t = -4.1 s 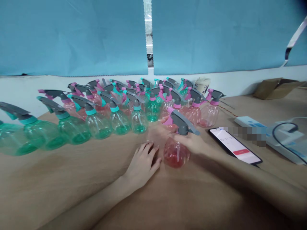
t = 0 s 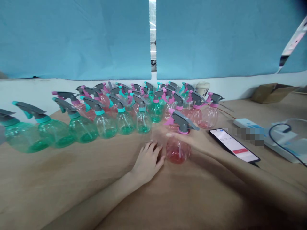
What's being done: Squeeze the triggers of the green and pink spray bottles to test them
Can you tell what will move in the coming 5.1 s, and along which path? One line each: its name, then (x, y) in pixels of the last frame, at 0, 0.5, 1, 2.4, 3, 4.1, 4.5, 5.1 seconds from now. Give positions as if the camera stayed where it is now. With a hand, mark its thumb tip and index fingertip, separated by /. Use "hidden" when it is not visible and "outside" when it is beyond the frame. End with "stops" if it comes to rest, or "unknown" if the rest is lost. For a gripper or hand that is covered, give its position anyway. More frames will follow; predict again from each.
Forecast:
pink spray bottle: (179, 141) (179, 138) (161, 119) (162, 115) stops
pink spray bottle: (178, 110) (178, 110) (178, 110) (177, 114) (188, 145) (191, 134) (185, 133) (185, 132)
left hand: (164, 157)/(162, 147) (162, 157)/(161, 147) (153, 160)/(156, 151) (153, 156)/(157, 150) (189, 165)/(177, 136) (170, 162)/(170, 146) (170, 163)/(168, 146) (172, 162)/(170, 150)
right hand: (170, 135)/(170, 127) (180, 149)/(182, 133) (157, 123)/(167, 117) (173, 115)/(182, 108) (187, 153)/(188, 135) (187, 124)/(188, 123) (182, 123)/(179, 118) (183, 123)/(181, 118)

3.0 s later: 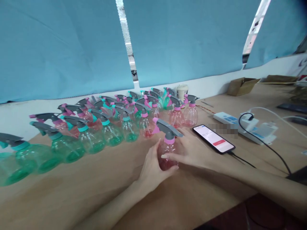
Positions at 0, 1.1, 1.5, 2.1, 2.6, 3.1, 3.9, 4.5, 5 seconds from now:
pink spray bottle: (169, 148) (170, 137) (165, 136) stops
left hand: (175, 166)/(161, 141) (158, 167)/(157, 151) (159, 167)/(156, 151) (160, 167)/(158, 155) stops
right hand: (166, 157)/(168, 139) (167, 129)/(167, 128) (163, 128)/(160, 124) (163, 128)/(161, 124) (161, 130)/(163, 130) (163, 132)/(161, 132) (164, 131)/(158, 124) (164, 130)/(163, 126) (164, 131)/(158, 121)

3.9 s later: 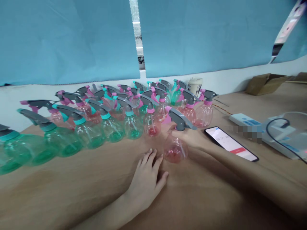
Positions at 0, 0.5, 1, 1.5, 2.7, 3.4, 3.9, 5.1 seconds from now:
right hand: (173, 133)/(166, 122) (174, 131)/(174, 126) (174, 132)/(166, 119) (173, 132)/(168, 120) (173, 132)/(167, 119) (174, 132)/(167, 122) (174, 131)/(174, 128) (173, 131)/(168, 120)

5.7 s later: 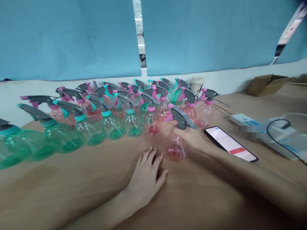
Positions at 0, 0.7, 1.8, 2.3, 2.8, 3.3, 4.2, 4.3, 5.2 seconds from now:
right hand: (174, 129)/(171, 128) (174, 131)/(171, 126) (175, 130)/(169, 127) (175, 130)/(176, 132) (175, 130)/(170, 123) (174, 129)/(170, 124) (174, 130)/(172, 130) (172, 129)/(175, 130) (175, 148)/(181, 128)

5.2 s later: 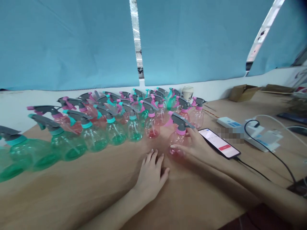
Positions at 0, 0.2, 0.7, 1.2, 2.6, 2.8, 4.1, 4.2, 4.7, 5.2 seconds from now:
pink spray bottle: (180, 139) (177, 133) (168, 120) (168, 117) stops
pink spray bottle: (184, 114) (184, 114) (184, 114) (188, 109) (197, 132) (194, 141) (172, 144) (172, 144) (166, 143) (162, 140)
left hand: (167, 168)/(164, 157) (166, 169)/(164, 157) (166, 169)/(164, 156) (165, 168)/(164, 155) (184, 154)/(176, 134) (186, 162)/(175, 138) (159, 172)/(159, 160) stops
right hand: (175, 147)/(179, 130) (174, 140)/(178, 126) (167, 124)/(171, 116) (170, 123)/(172, 111) (186, 144)/(189, 131) (184, 148)/(184, 135) (172, 139)/(175, 138) (172, 139)/(173, 137) (167, 136)/(166, 136) unknown

